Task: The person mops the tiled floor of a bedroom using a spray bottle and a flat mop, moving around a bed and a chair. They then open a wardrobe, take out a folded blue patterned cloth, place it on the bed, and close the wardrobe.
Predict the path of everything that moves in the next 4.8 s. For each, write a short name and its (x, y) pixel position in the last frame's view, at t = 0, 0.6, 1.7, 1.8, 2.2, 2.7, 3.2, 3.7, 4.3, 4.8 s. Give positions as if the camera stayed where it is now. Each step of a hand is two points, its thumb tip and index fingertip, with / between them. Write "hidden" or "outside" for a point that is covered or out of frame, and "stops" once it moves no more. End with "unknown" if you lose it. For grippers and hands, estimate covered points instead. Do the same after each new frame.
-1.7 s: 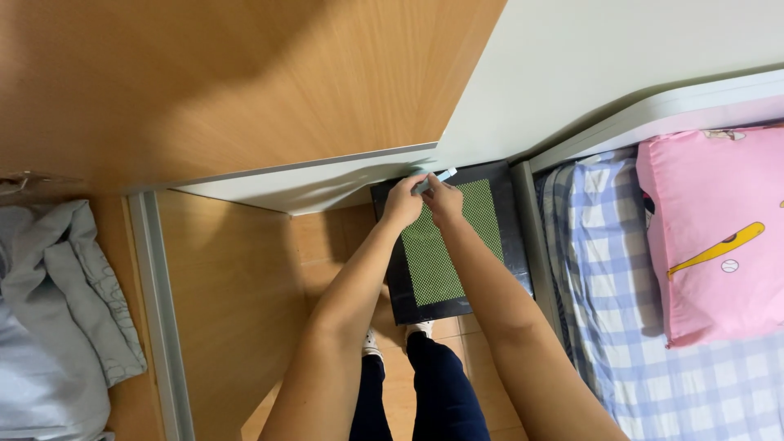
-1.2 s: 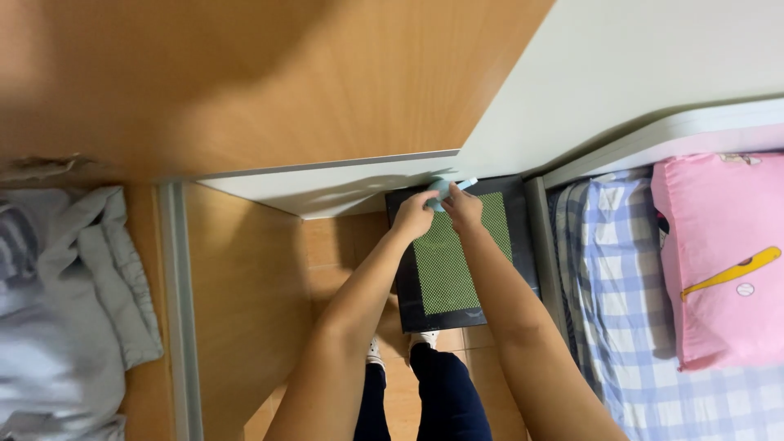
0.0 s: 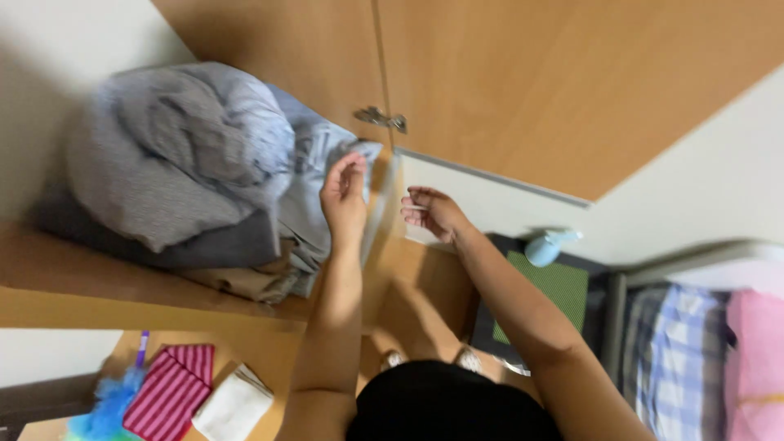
folded blue patterned cloth: (184, 153) (184, 153) (186, 143) (188, 142) (211, 142) (221, 162) (241, 155) (259, 145) (280, 140) (397, 164)
left hand: (360, 170)/(360, 160) (269, 156)/(262, 147) (248, 167)/(244, 158) (250, 162)/(247, 154) (198, 144)/(154, 154) (248, 182)/(224, 168) (177, 146)/(136, 157) (227, 143)/(166, 176) (255, 173)/(217, 178) (379, 184)/(323, 155)
right hand: (415, 196)/(408, 193) (334, 153)/(324, 151) (247, 145)/(253, 112) (259, 144)/(255, 118) (292, 159)/(275, 147) (232, 98)/(242, 93) (271, 144)/(266, 104) (300, 108)/(296, 123) (320, 103)/(318, 80) (453, 143)/(441, 115)

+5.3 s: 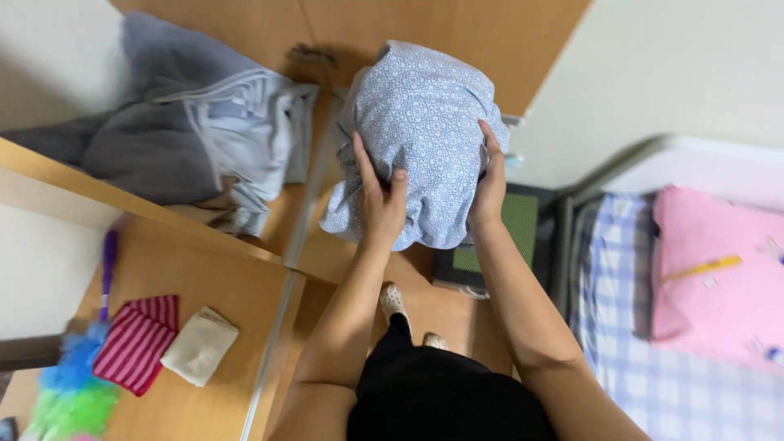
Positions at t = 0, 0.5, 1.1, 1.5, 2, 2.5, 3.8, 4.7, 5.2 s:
folded blue patterned cloth: (419, 147) (663, 304) outside outside outside outside outside outside outside
left hand: (401, 173)/(355, 137) (552, 254)/(526, 192) outside outside outside outside outside outside outside
right hand: (494, 144)/(477, 120) (652, 290)/(648, 259) outside outside outside outside outside outside outside

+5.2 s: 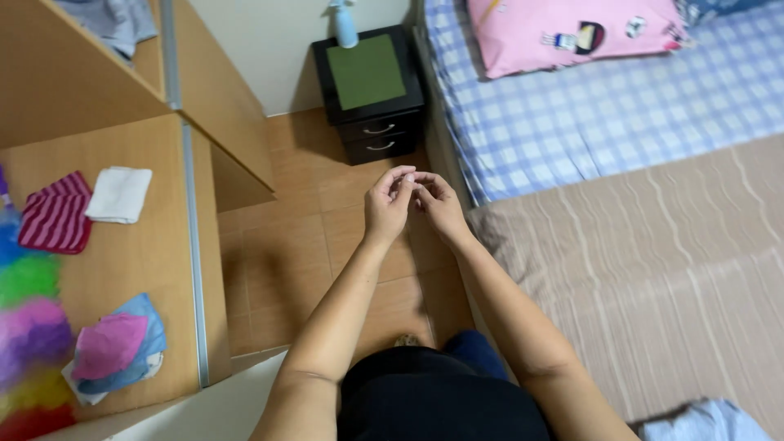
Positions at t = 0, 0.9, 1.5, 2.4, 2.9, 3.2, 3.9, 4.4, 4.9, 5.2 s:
small wooden cabinet door with silver edge: (214, 104) (214, 104) (214, 104) (190, 60) (191, 53) (215, 64) (252, 52) (253, 34) (249, 24) (246, 29)
left hand: (411, 177)/(414, 169) (223, 52)/(225, 53) (198, 103)/(194, 100) (185, 99)/(169, 94) (184, 113)/(178, 103) (222, 103)/(215, 88) (275, 74)/(273, 54) (297, 59)/(292, 33) (297, 50)/(291, 30) (288, 51)/(283, 34)
right hand: (416, 184)/(411, 177) (265, 57)/(260, 59) (200, 79)/(195, 82) (192, 100)/(189, 107) (183, 97)/(186, 105) (228, 85)/(229, 90) (290, 69)/(286, 64) (308, 51)/(306, 46) (305, 44)/(300, 40) (298, 53)/(294, 49)

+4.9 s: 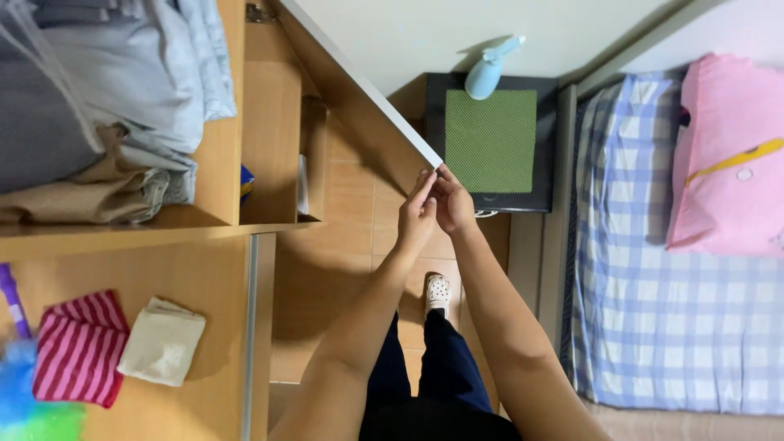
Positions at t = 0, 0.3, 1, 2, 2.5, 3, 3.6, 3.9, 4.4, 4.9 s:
small wooden cabinet door with silver edge: (365, 110) (359, 120) (345, 122) (278, 101) (239, 86) stops
grey-blue towel with pale trim: (43, 116) (43, 116) (43, 116) (43, 116) (43, 116) (43, 116) (43, 116) (43, 116) outside outside
left hand: (431, 197)/(432, 169) (420, 205)/(420, 180) (397, 209)/(386, 194) (291, 209)/(284, 197) (229, 140)/(230, 124) (151, 12)/outside outside outside outside outside
right hand: (441, 178)/(433, 160) (427, 188)/(421, 171) (409, 192)/(404, 182) (306, 195)/(297, 199) (342, 155)/(330, 153) (275, 36)/(256, 38) outside outside outside outside

